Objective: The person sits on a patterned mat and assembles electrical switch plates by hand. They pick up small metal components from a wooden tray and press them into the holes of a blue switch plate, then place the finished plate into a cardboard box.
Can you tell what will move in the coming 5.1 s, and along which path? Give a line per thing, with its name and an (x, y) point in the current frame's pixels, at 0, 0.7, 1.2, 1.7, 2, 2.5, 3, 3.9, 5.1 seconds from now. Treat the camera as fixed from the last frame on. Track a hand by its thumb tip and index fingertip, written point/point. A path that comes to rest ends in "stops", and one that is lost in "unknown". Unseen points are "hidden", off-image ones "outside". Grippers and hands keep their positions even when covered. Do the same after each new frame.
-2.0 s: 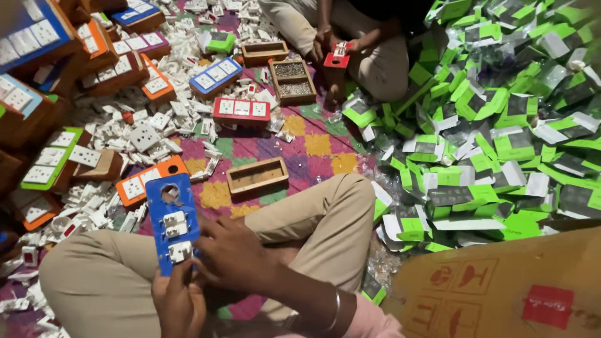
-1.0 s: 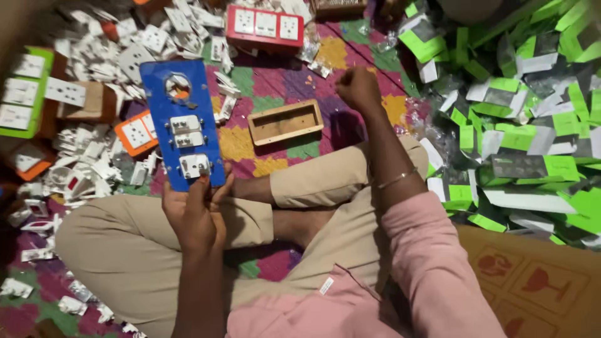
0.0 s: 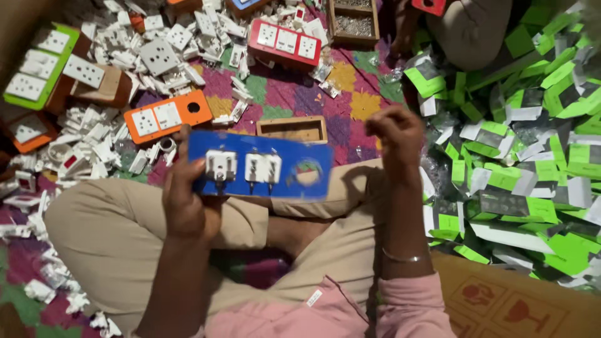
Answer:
blue switch plate: (260, 166) (284, 234) (278, 242) (275, 243) (275, 241) (274, 242) (276, 241) (275, 254) (273, 282)
left hand: (200, 162)/(195, 126) (275, 182)/(282, 189) (254, 184)/(278, 196) (253, 191)/(276, 208) (252, 192)/(274, 208) (253, 192)/(274, 211) (255, 181)/(271, 202) (243, 193)/(267, 204) (240, 228)/(271, 234)
right hand: (377, 118)/(378, 118) (316, 208)/(320, 197) (293, 215)/(295, 204) (292, 215)/(290, 206) (294, 210)/(290, 205) (294, 211)/(291, 206) (292, 209)/(287, 197) (282, 220)/(278, 210) (286, 284)/(299, 236)

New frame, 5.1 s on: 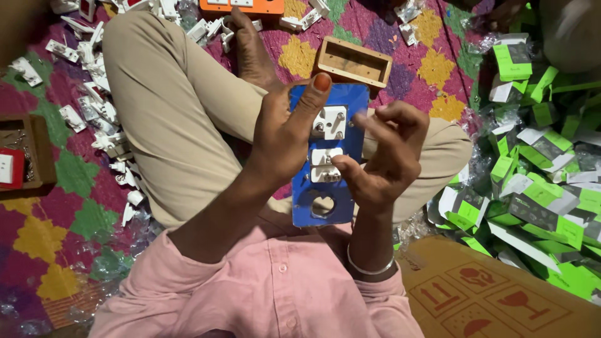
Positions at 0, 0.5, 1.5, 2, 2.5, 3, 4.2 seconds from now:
blue switch plate: (326, 155) (327, 157) (325, 155) (356, 112) (334, 60) (305, 41) (294, 53)
left hand: (322, 78)/(338, 110) (323, 84)/(334, 118) (306, 87)/(320, 116) (288, 111)/(300, 124) (288, 124)/(294, 106) (278, 107)/(274, 79) (278, 112)/(271, 99)
right hand: (338, 161)/(363, 125) (342, 171)/(364, 134) (364, 185)/(366, 138) (424, 110)/(433, 95) (310, 137)/(318, 119) (290, 113)/(295, 95) (288, 121)/(293, 106)

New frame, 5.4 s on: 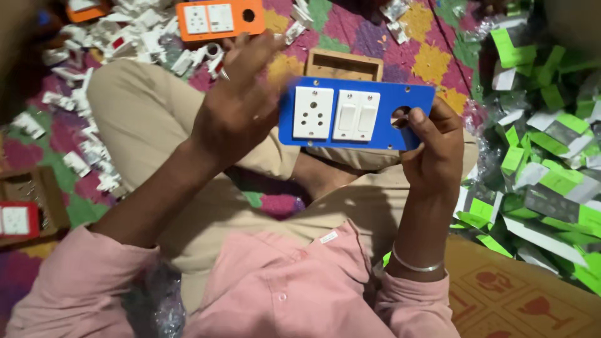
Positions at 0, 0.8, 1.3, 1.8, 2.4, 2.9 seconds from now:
blue switch plate: (357, 115) (387, 63) (380, 60) (354, 69) (342, 73) (376, 70)
open wooden switch box: (344, 66) (344, 66) (388, 19) (360, 48) (345, 59) (381, 12)
left hand: (283, 104)/(293, 79) (354, 60)/(334, 13) (370, 55)/(350, 27) (325, 90)/(325, 42) (312, 91)/(315, 40) (320, 69)/(324, 43)
right hand: (416, 115)/(412, 105) (427, 65)/(425, 59) (390, 61)/(414, 55) (367, 99)/(379, 45) (358, 104)/(365, 54) (384, 62)/(411, 42)

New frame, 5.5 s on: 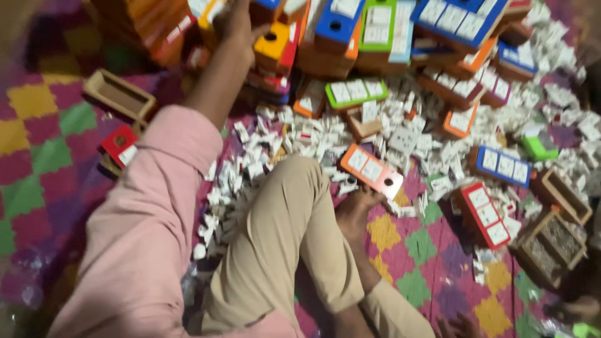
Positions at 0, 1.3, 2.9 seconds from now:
right hand: (402, 264)/(424, 246) (331, 194)/(331, 189) (354, 283)/(356, 273)

